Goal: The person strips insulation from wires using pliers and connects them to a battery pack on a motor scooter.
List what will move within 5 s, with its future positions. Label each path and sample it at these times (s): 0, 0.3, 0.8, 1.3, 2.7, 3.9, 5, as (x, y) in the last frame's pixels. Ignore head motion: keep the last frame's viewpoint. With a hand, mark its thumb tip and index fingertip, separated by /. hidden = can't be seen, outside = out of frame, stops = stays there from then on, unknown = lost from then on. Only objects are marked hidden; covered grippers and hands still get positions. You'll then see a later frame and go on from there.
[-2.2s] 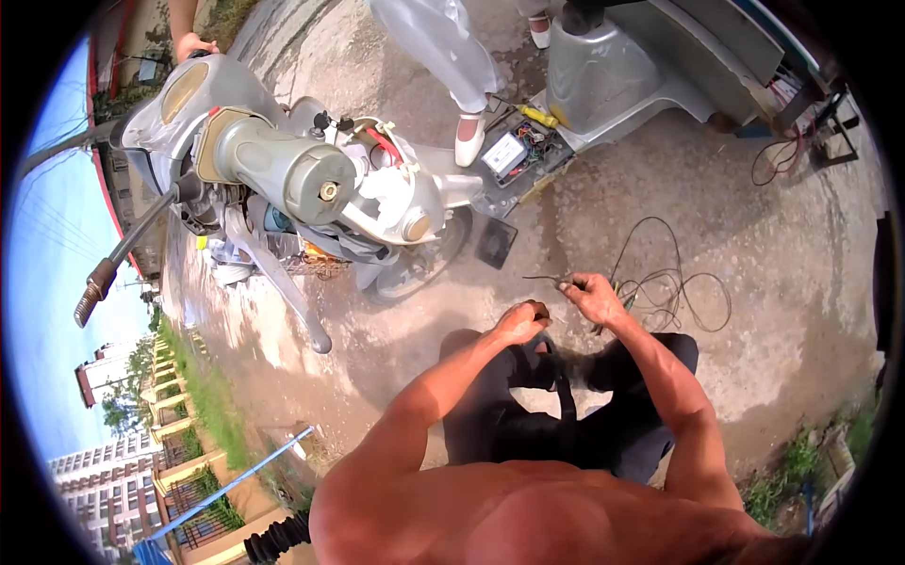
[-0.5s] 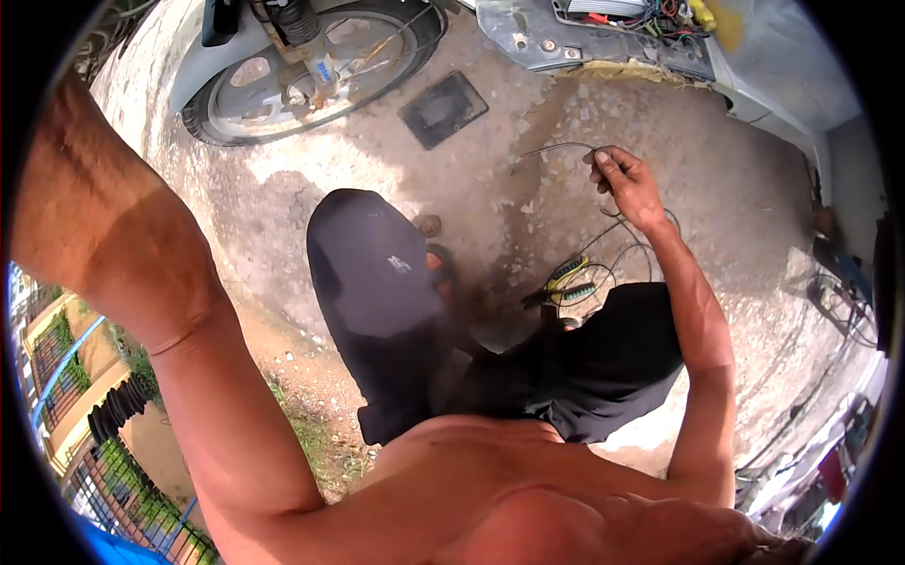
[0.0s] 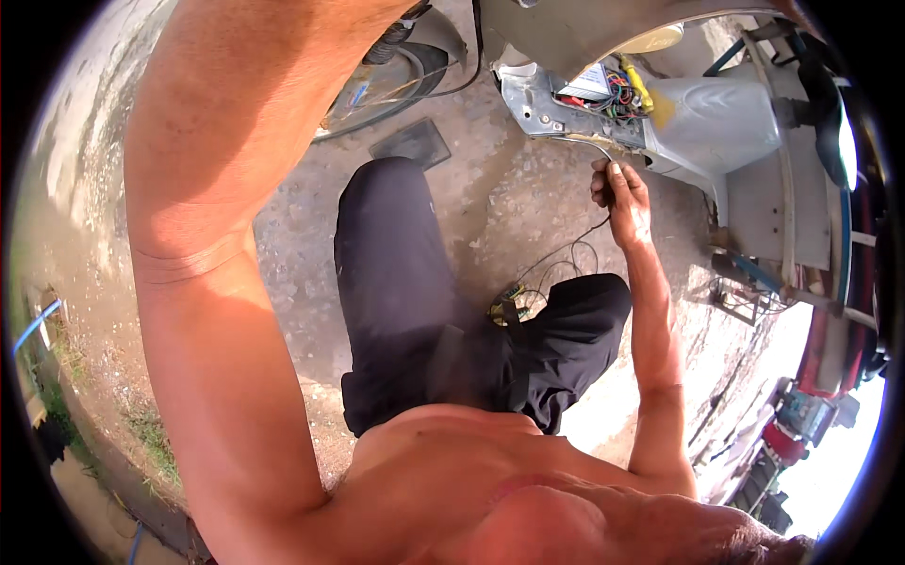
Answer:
long black wire: (573, 247) (571, 241) (623, 243) (732, 268) (617, 264) (597, 285) (597, 265)
right hand: (610, 166)/(592, 169) (609, 154)/(591, 158) (662, 148)/(639, 153) unknown

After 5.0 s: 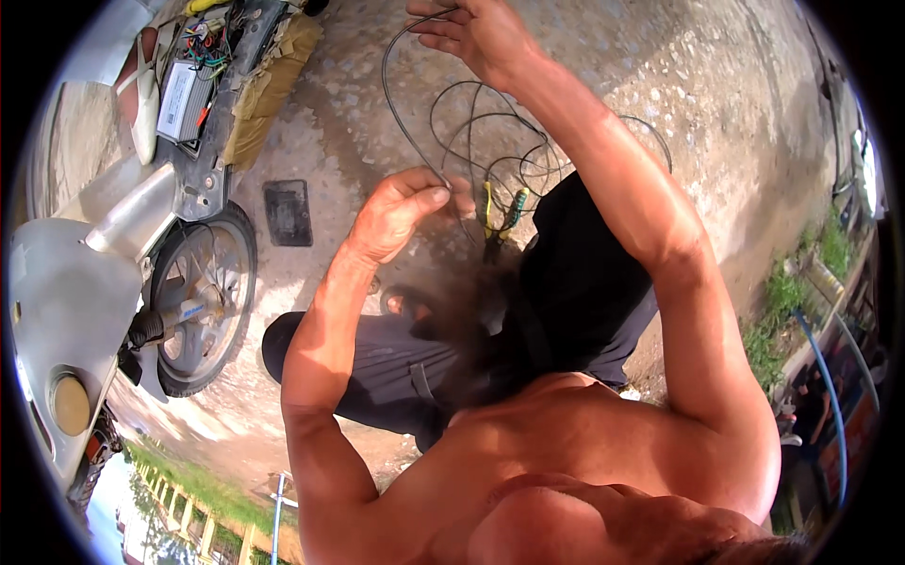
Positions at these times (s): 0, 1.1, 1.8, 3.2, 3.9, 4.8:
long black wire: (474, 127) (494, 159) (436, 192) (343, 146) (356, 158) (334, 169)
left hand: (443, 190)/(459, 190) (385, 171)/(373, 150) (398, 173)/(378, 136) (327, 183)/(268, 147) (354, 205)/(346, 196) (244, 217)/(247, 220)
right hand: outside/(421, 0) (395, 151)/(395, 140) (382, 167)/(388, 155) (370, 144)/(391, 132) (379, 175)/(374, 168) (393, 53)/(396, 45)

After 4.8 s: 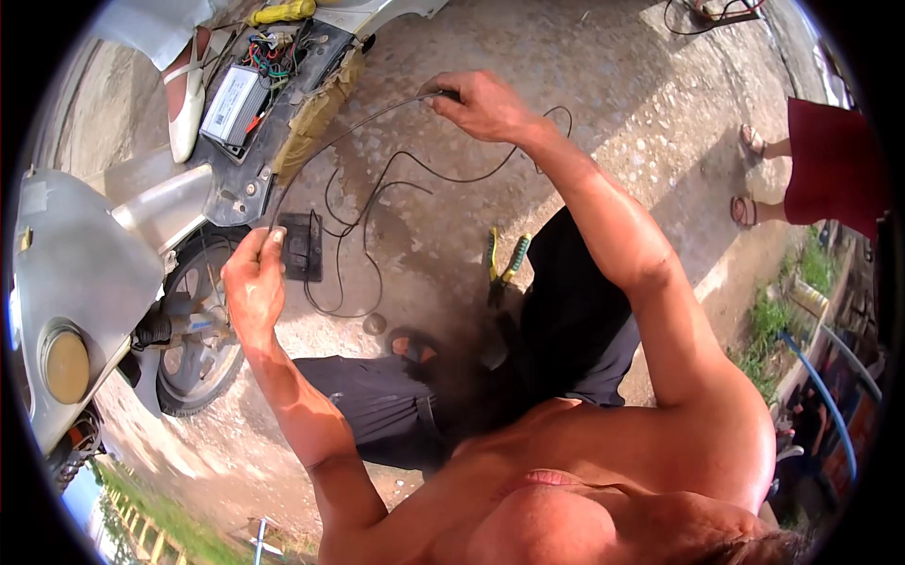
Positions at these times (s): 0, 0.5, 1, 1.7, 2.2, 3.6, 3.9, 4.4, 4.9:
long black wire: (371, 198) (374, 191) (361, 205) (352, 227) (345, 245) (411, 187) (411, 223) (422, 198) (418, 209)
left hand: (277, 232)/(277, 237) (400, 230)/(369, 174) (267, 248)/(234, 210) (234, 229)/(204, 214) (196, 259)/(208, 248) (190, 243)/(190, 246) (389, 227)/(355, 172) (214, 236)/(203, 223) (392, 220)/(387, 211)
right hand: (432, 100)/(432, 93) (395, 203)/(392, 194) (464, 47)/(465, 47) (493, 30)/(486, 33) (447, 49)/(450, 60) (460, 73)/(465, 71) (396, 197)/(389, 175) (471, 62)/(477, 73) (428, 175)/(424, 161)

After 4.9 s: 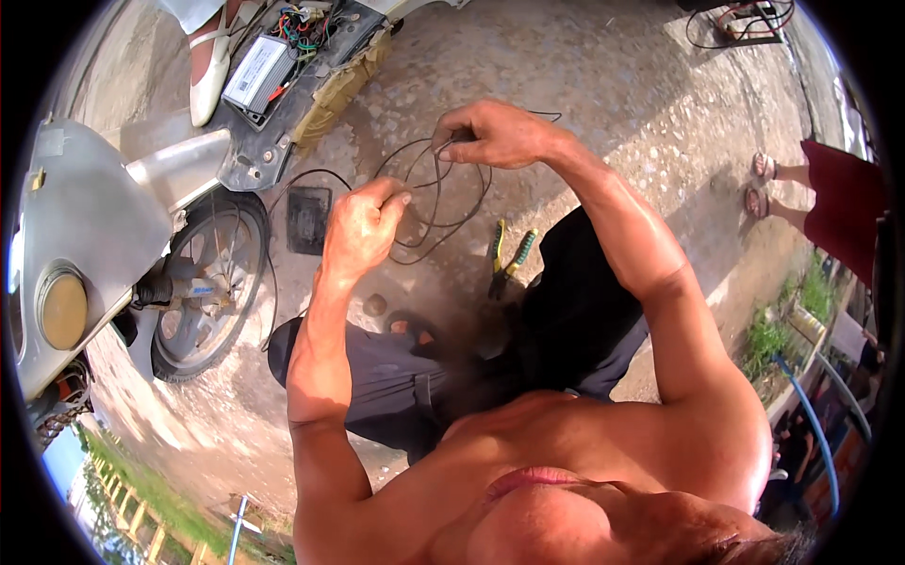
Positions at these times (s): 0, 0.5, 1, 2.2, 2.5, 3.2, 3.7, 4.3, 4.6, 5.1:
long black wire: (431, 191) (451, 173) (423, 179) (425, 192) (442, 188) (454, 181) (457, 169) (436, 170) (446, 156) (425, 167)
left hand: (405, 199)/(401, 190) (398, 178)/(399, 174) (361, 174)/(365, 169) (320, 177)/(319, 163) (348, 197)/(352, 192) (427, 208)/(413, 184) (413, 165)/(409, 158) (453, 204)/(456, 199) (403, 198)/(399, 204) (395, 166)/(431, 175)
right hand: (445, 157)/(442, 145) (441, 144)/(440, 134) (484, 59)/(465, 56) (534, 9)/(521, 13) (531, 10)/(523, 6) (544, 47)/(542, 53) (542, 64)/(539, 67) (475, 139)/(467, 155) (612, 28)/(593, 31) (461, 265)/(459, 265)

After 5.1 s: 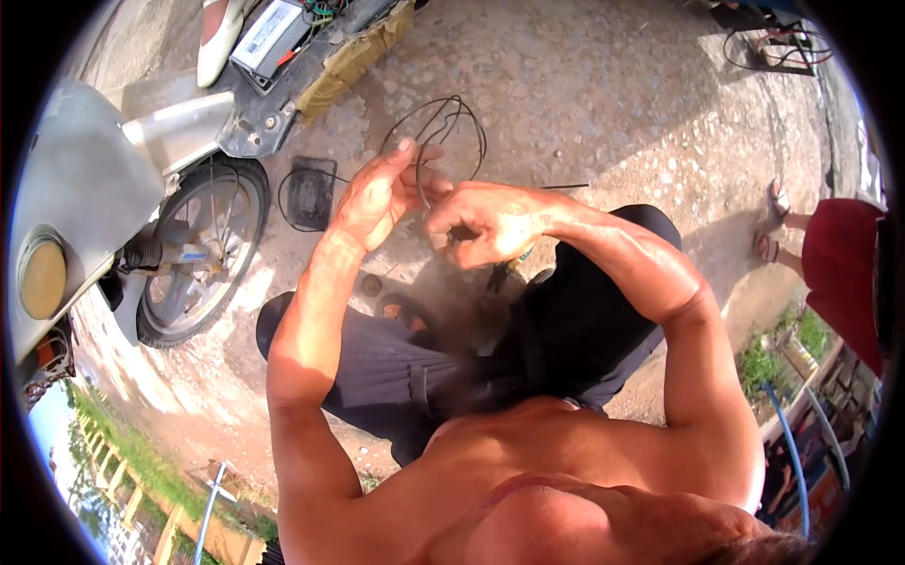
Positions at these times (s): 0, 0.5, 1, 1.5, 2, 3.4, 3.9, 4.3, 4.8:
long black wire: (436, 148) (458, 150) (415, 177) (432, 190) (474, 165) (517, 155) (495, 173) (480, 172) (474, 172)
yellow and green pliers: (509, 268) (509, 268) (509, 268) (509, 268) (509, 268) (442, 153) (413, 136) (404, 136) (400, 138)
left hand: (404, 144)/(441, 157) (344, 140)/(369, 140) (452, 212)/(458, 198) (392, 156)/(398, 141) (493, 249)/(498, 236) (447, 183)/(462, 171) (432, 187)/(424, 158) (418, 178)/(409, 147) (412, 177)/(400, 140)
right hand: (462, 256)/(460, 256) (549, 109)/(549, 104) (419, 139)/(419, 149) (416, 147)/(420, 152) (446, 97)/(452, 101) (491, 61)/(473, 66) (465, 76)/(453, 81) (457, 79)/(446, 82) (452, 82)/(443, 83)

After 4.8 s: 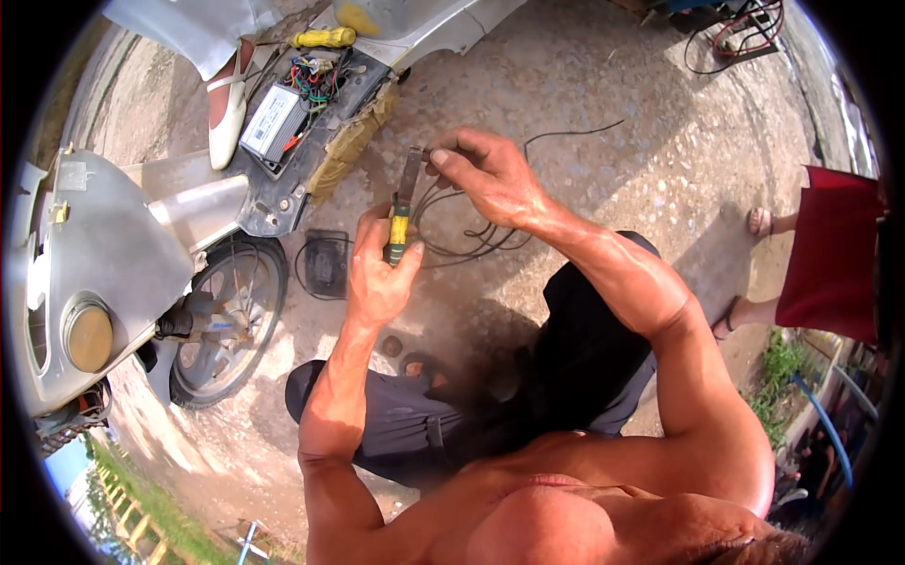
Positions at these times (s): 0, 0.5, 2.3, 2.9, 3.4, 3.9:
long black wire: (470, 237) (467, 236) (487, 240) (479, 238) (474, 216) (465, 220)
yellow and green pliers: (402, 212) (397, 213) (416, 226) (414, 222) (384, 214) (396, 211)
left hand: (416, 246)/(401, 214) (411, 242)/(397, 213) (422, 248)/(407, 233) (428, 254)/(415, 239) (410, 244)/(391, 232) (417, 243)/(407, 230)
right hand: (439, 158)/(432, 159) (437, 163)/(429, 165) (473, 174)/(465, 194) (455, 178)/(470, 190) (489, 152)/(500, 163) (464, 158)/(447, 140)

